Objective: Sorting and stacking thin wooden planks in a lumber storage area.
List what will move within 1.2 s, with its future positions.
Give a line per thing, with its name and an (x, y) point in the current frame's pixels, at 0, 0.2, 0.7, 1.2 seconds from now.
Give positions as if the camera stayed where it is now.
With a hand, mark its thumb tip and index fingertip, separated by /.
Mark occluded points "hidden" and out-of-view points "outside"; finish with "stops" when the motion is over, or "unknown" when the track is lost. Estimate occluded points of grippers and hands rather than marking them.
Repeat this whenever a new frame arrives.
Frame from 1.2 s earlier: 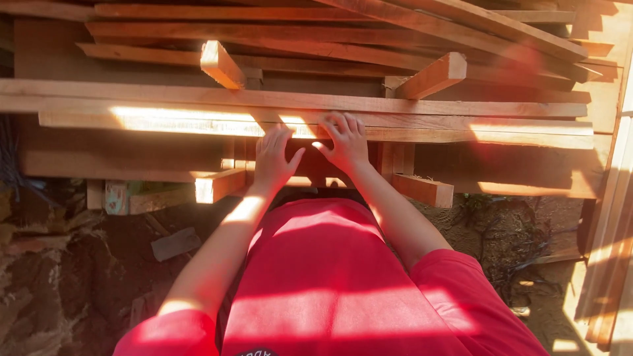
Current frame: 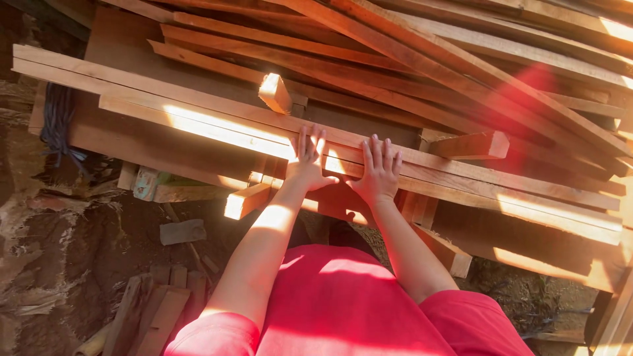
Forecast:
shorter pale wooden plank: (354, 169) (349, 167) (339, 172) (332, 168)
left hand: (339, 181)/(323, 133) (339, 179)/(324, 131) (297, 147)/(295, 120) (251, 147)/(236, 109)
right hand: (348, 183)/(363, 142) (349, 182)/(365, 140) (302, 156)/(336, 129) (291, 152)/(329, 127)

